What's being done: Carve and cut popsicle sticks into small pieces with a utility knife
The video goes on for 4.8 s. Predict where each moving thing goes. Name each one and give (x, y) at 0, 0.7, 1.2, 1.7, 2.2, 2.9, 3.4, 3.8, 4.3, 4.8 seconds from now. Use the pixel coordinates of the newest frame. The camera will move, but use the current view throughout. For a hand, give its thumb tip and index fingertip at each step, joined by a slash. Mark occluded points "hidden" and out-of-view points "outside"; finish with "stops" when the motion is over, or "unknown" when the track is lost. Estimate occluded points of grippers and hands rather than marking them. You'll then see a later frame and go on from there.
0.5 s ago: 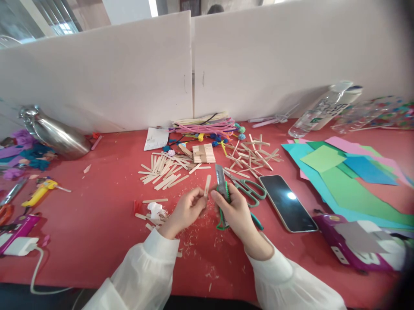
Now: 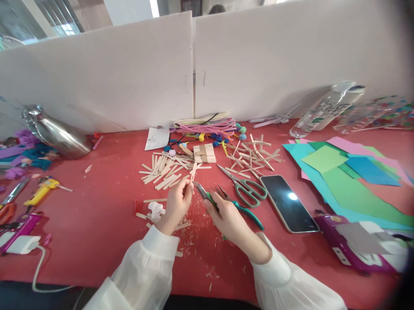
green utility knife: (213, 205) (214, 203) (215, 214) (214, 205) (213, 203) (215, 206) (226, 191) (232, 189) (224, 192) (216, 202)
wooden popsicle stick: (193, 176) (196, 179) (195, 180) (193, 177) (198, 178) (201, 186) (201, 183) (213, 195) (201, 183) (194, 177)
left hand: (192, 184)/(192, 191) (194, 185)/(196, 191) (193, 185)/(194, 193) (193, 184)/(194, 189) (194, 186)/(195, 191) (190, 193)/(193, 197) (196, 189)/(194, 198) (211, 200)/(210, 201) (203, 193)/(200, 198) (195, 187)/(195, 191)
right hand: (207, 201)/(211, 207) (210, 201)/(210, 206) (206, 201)/(213, 211) (209, 202)/(213, 209) (210, 203)/(210, 207) (224, 210)/(217, 209) (218, 187)/(222, 195) (221, 187)/(228, 188) (214, 192)/(220, 197) (210, 201)/(212, 205)

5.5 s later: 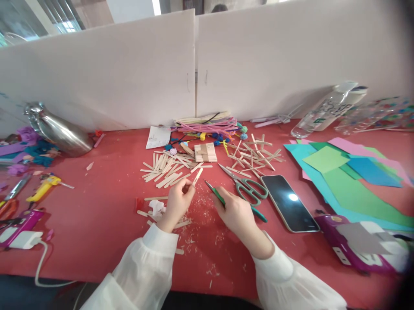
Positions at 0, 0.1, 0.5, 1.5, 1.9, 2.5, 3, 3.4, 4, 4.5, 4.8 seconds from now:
green utility knife: (221, 200) (217, 200) (219, 200) (216, 211) (216, 201) (215, 203) (211, 201) (208, 200) (214, 202) stops
right hand: (215, 196)/(215, 197) (212, 198)/(213, 203) (210, 198)/(216, 205) (205, 199)/(212, 207) (210, 199)/(216, 206) (211, 199)/(212, 201) (213, 202)/(214, 205) (219, 206)/(212, 205) (211, 200)/(212, 197) (210, 200)/(210, 189) (211, 200)/(209, 188)

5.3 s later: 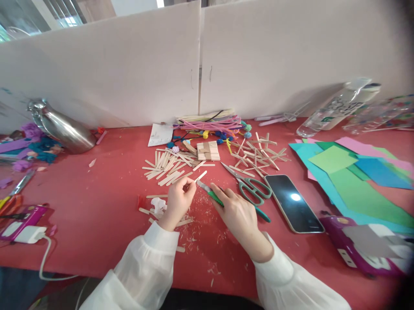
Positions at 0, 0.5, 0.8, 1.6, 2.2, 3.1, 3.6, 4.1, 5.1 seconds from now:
green utility knife: (217, 200) (215, 202) (214, 201) (233, 188) (230, 189) (221, 196) (220, 201) (220, 202) (228, 196)
wooden popsicle stick: (199, 178) (197, 182) (197, 182) (213, 192) (212, 194) (201, 180) (200, 178) (201, 180) (205, 183)
left hand: (193, 184)/(192, 192) (193, 187)/(189, 193) (192, 187)/(188, 193) (210, 195)/(208, 197) (209, 196)/(205, 199) (199, 181)/(200, 192) (193, 181)/(192, 192) (193, 181)/(189, 193) (197, 182)/(197, 192)
right hand: (213, 198)/(213, 186) (217, 201)/(213, 187) (220, 202)/(212, 188) (221, 187)/(222, 190) (219, 191)/(219, 192) (214, 195)/(215, 197) (215, 198)/(214, 197) (214, 197)/(215, 200) (221, 184)/(223, 190)

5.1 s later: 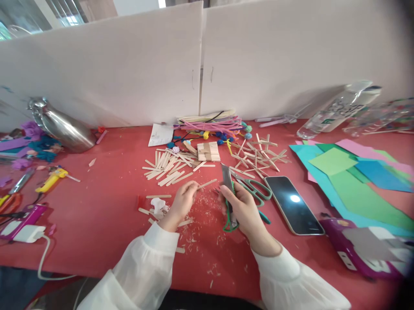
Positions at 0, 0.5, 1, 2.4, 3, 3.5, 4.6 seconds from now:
green utility knife: (229, 197) (233, 193) (219, 202) (234, 200) (235, 196) (222, 205) (218, 215)
wooden popsicle stick: (206, 184) (216, 190) (201, 176) (213, 201) (214, 191) (206, 179) (205, 179)
left hand: (197, 183)/(198, 193) (213, 197)/(210, 199) (201, 185)/(199, 187) (211, 207)/(211, 201) (208, 191)/(203, 196) (198, 183)/(197, 187) (198, 183)/(198, 187)
right hand: (222, 185)/(224, 191) (224, 185)/(225, 185) (213, 201)/(210, 192) (223, 187)/(221, 187) (226, 182)/(229, 193) (212, 200)/(220, 206) (207, 199)/(214, 208)

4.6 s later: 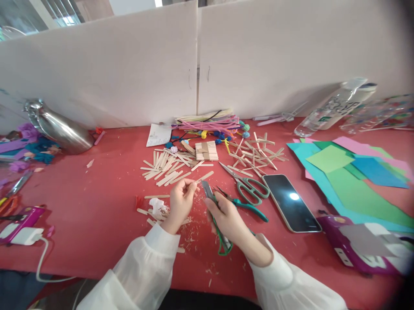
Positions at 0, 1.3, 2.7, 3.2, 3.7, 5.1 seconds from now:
green utility knife: (215, 214) (219, 206) (218, 199) (217, 206) (218, 215) (218, 208)
right hand: (205, 198)/(212, 207) (210, 196)/(216, 205) (220, 202)/(218, 202) (210, 201)/(216, 207) (206, 198)/(213, 206) (210, 200)/(216, 207)

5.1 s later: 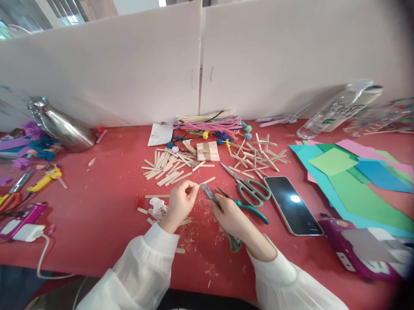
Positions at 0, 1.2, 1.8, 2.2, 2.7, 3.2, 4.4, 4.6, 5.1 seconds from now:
green utility knife: (219, 208) (219, 207) (214, 204) (229, 197) (214, 204) (224, 195) (217, 205) (217, 207) (221, 217)
wooden popsicle stick: (206, 182) (206, 180) (201, 183) (208, 189) (197, 186) (203, 186) (203, 184) (204, 186) (204, 180)
left hand: (197, 186)/(196, 193) (197, 185)/(197, 190) (194, 186)/(193, 192) (201, 187)/(200, 190) (202, 186)/(205, 192) (202, 191)/(205, 193) (194, 186)/(197, 194) stops
right hand: (210, 201)/(217, 208) (208, 200)/(217, 208) (214, 202)/(215, 207) (216, 187)/(222, 196) (206, 201)/(208, 203) (214, 191)/(216, 191) (214, 201)/(214, 204) (214, 204)/(213, 207) (208, 198)/(214, 207)

